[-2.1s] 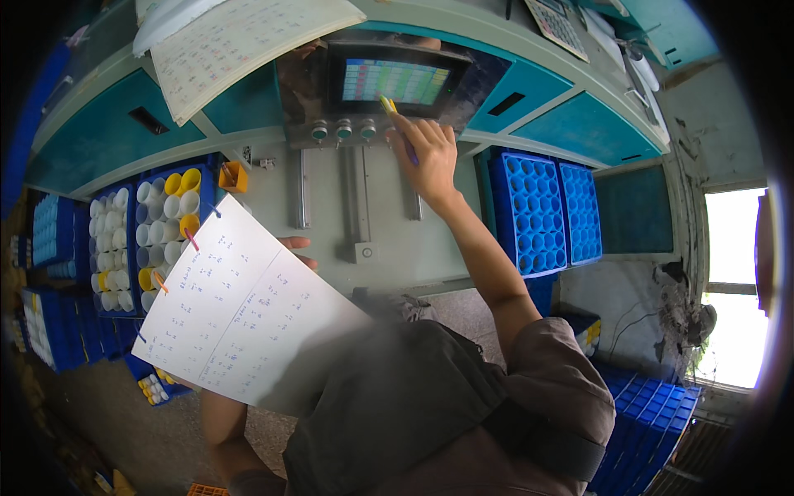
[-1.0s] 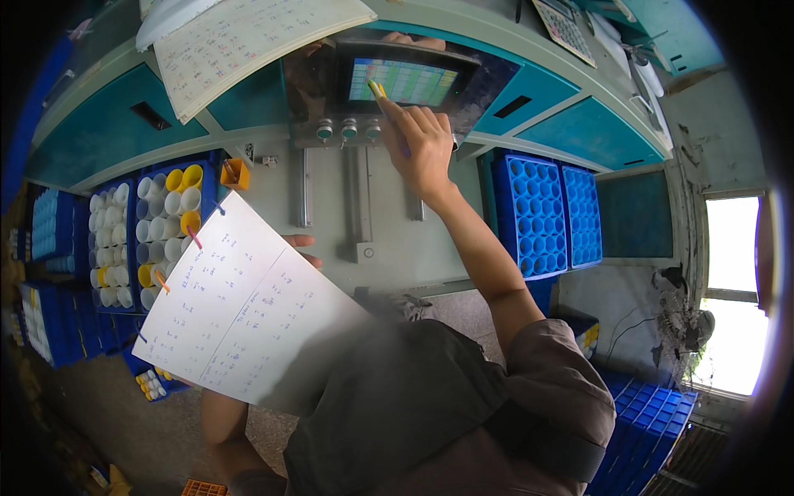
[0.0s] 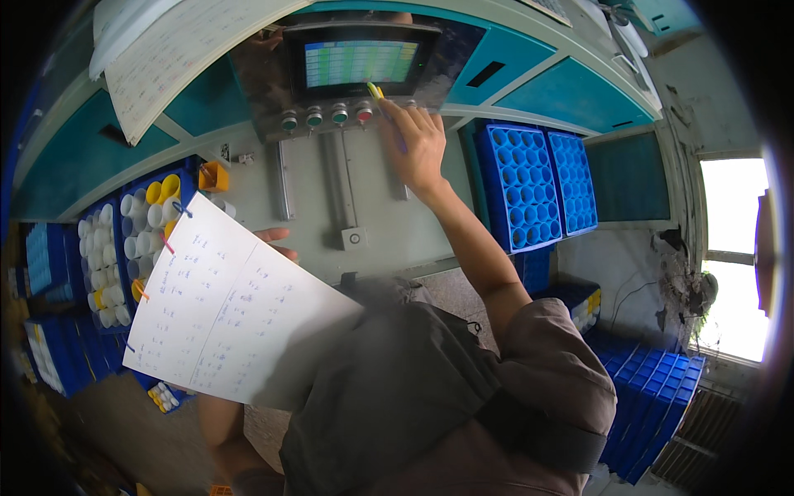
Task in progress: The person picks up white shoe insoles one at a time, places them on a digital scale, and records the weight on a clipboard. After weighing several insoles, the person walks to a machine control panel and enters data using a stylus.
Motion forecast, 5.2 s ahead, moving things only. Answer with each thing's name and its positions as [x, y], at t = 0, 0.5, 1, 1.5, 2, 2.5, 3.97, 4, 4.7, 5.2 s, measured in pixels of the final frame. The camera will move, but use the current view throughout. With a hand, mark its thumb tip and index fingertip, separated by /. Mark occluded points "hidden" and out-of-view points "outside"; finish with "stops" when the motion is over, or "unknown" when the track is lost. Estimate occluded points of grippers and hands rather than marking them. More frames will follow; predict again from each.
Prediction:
purple and yellow stylus pen: [388, 118] [428, 102] [417, 104] [416, 108] [414, 111] [408, 101] hidden hidden [374, 165] [412, 114]
left hand: [229, 228]/[279, 235] [225, 220]/[282, 232] [228, 222]/[281, 231] [217, 223]/[259, 230] [210, 220]/[262, 225] [214, 215]/[273, 226] [136, 233]/[169, 228] [131, 237]/[166, 231] [149, 251]/[165, 276] [144, 255]/[162, 277]
right hand: [386, 120]/[384, 100] [420, 102]/[424, 84] [403, 106]/[410, 88] [410, 111]/[411, 95] [408, 114]/[409, 99] [399, 104]/[399, 85] [322, 296]/[301, 282] [321, 296]/[299, 282] [361, 193]/[350, 174] [408, 121]/[407, 100]

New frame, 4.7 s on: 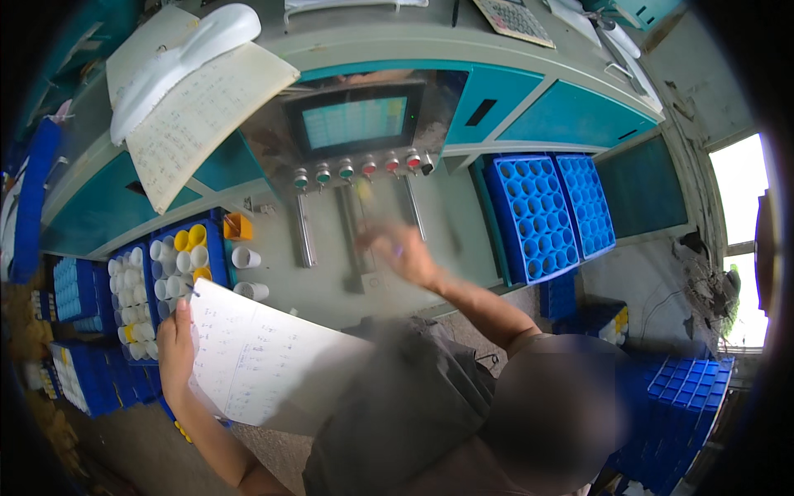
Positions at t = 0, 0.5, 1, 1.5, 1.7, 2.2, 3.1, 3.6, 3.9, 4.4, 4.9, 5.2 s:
purple and yellow stylus pen: [378, 218] [411, 165] [407, 164] [405, 152] [415, 154] [415, 156] [386, 144] [408, 150] [415, 148] [421, 154] [409, 160] [406, 155]
left hand: [179, 298]/[194, 320] [175, 302]/[191, 321] [173, 309]/[189, 332] [171, 314]/[189, 335] [171, 313]/[187, 332] [172, 314]/[189, 333] [172, 314]/[187, 332] [172, 311]/[193, 329] [162, 310]/[189, 307] [161, 321]/[180, 314] stops
right hand: [368, 246]/[359, 228] [409, 172]/[404, 152] [399, 168]/[399, 150] [398, 155]/[397, 137] [411, 154]/[408, 138] [409, 158]/[408, 142] [381, 150]/[376, 128] [403, 152]/[398, 135] [407, 151]/[404, 134] [414, 158]/[412, 140] [401, 162]/[400, 146] [398, 159]/[397, 142]

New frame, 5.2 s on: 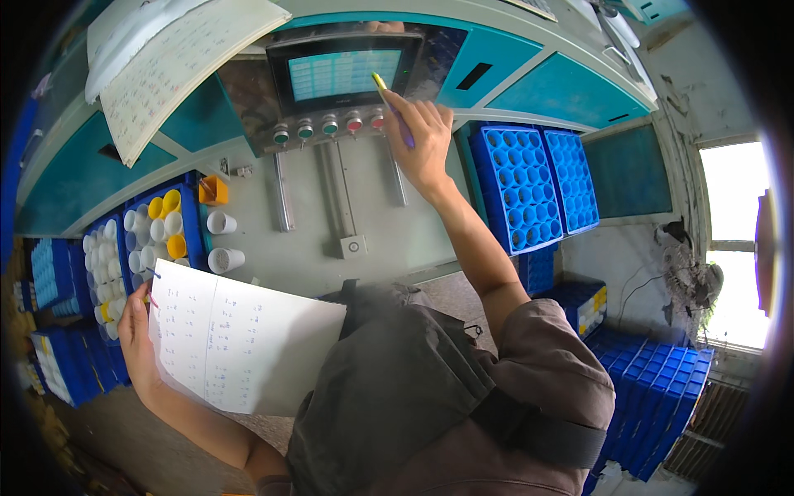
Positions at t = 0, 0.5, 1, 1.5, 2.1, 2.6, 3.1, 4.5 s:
purple and yellow stylus pen: [396, 110] [403, 118] [382, 110] [340, 118] [363, 117] [357, 107] [360, 108] [355, 99]
left hand: [131, 292]/[148, 283] [131, 294]/[148, 283] [131, 291]/[148, 284] [130, 288]/[147, 281] [127, 289]/[146, 281] [140, 284]/[156, 282] [157, 283]/[163, 278] [150, 292]/[154, 288]
right hand: [387, 113]/[387, 95] [398, 114]/[395, 100] [372, 112]/[372, 93] [335, 123]/[330, 104] [358, 119]/[355, 104] [345, 108]/[337, 89] [352, 116]/[346, 98] [354, 103]/[348, 88]

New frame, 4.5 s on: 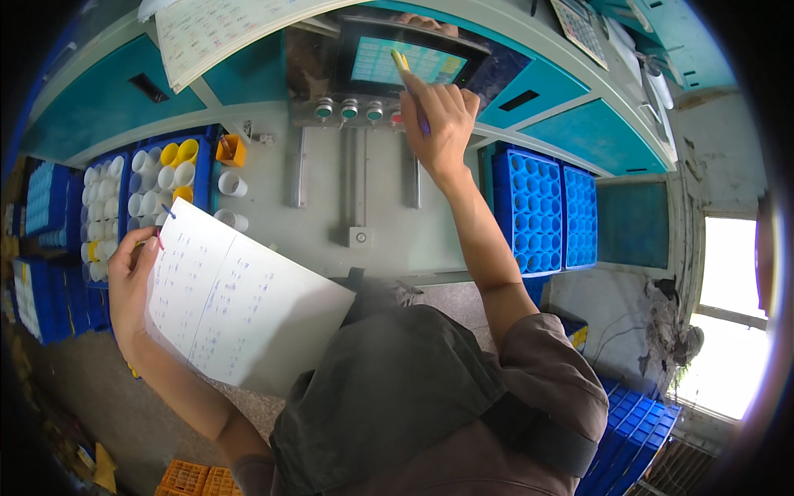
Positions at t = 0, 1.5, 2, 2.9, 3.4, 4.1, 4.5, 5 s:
purple and yellow stylus pen: [413, 93] [428, 110] [438, 117] [443, 114] [435, 117] [429, 120] stops
left hand: [152, 237]/[156, 234] [151, 240]/[154, 226] [151, 240]/[153, 227] [168, 234]/[171, 221] stops
right hand: [411, 96]/[410, 81] [422, 111]/[423, 94] [432, 115]/[434, 100] [437, 114]/[436, 96] [429, 118]/[428, 101] [424, 122]/[422, 106] stops

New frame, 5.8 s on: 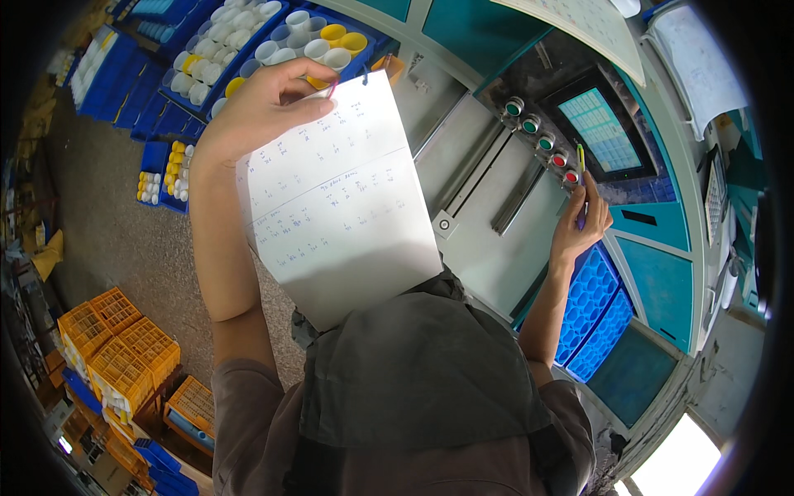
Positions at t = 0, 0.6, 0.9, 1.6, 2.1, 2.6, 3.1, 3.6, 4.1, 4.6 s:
purple and yellow stylus pen: [583, 186] [582, 186] [585, 185] [610, 198] [605, 191] [604, 203] [599, 194] [598, 197] [608, 189] [600, 177]
left hand: [334, 106]/[337, 87] [335, 113]/[337, 84] [325, 113]/[331, 79] [308, 108]/[316, 79] stops
right hand: [579, 184]/[586, 172] [578, 185]/[585, 173] [579, 185]/[589, 171] [606, 193]/[617, 187] [602, 190]/[611, 177] [597, 198]/[609, 187] [594, 189]/[605, 181] [596, 191]/[606, 182] [601, 185]/[614, 174] [589, 176]/[605, 164]

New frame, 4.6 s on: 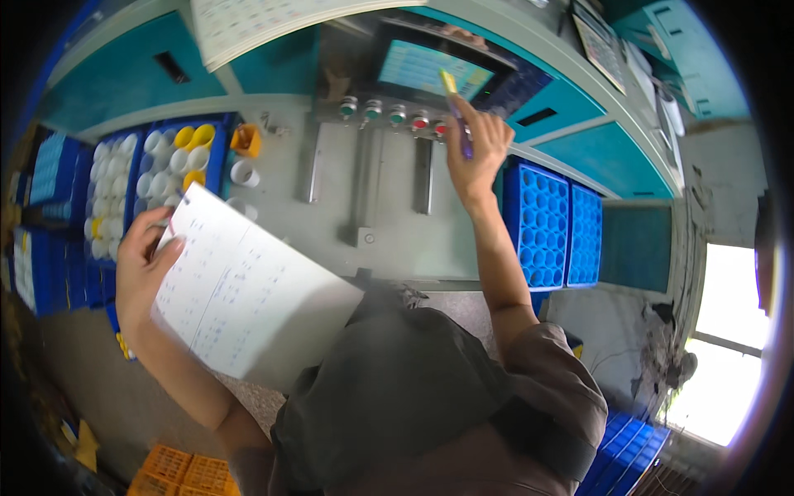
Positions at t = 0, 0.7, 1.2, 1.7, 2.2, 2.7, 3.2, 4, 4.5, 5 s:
purple and yellow stylus pen: [459, 114] [429, 110] [429, 104] [442, 108] [429, 106] [434, 112] [455, 116] [458, 118] [438, 121] [431, 98]
left hand: [180, 241]/[172, 209] [178, 241]/[171, 211] [178, 240]/[172, 210] [177, 239]/[172, 210] [166, 230]/[166, 213] [176, 234]/[179, 213] [188, 254]/[178, 213] [177, 251]/[170, 214] stops
right hand: [448, 121]/[454, 100] [423, 110]/[424, 93] [424, 110]/[427, 91] [436, 110]/[438, 93] [424, 106]/[425, 89] [425, 114]/[426, 95] [449, 117]/[448, 99] [452, 114]/[454, 100] [433, 122]/[434, 107] [427, 101]/[429, 83]

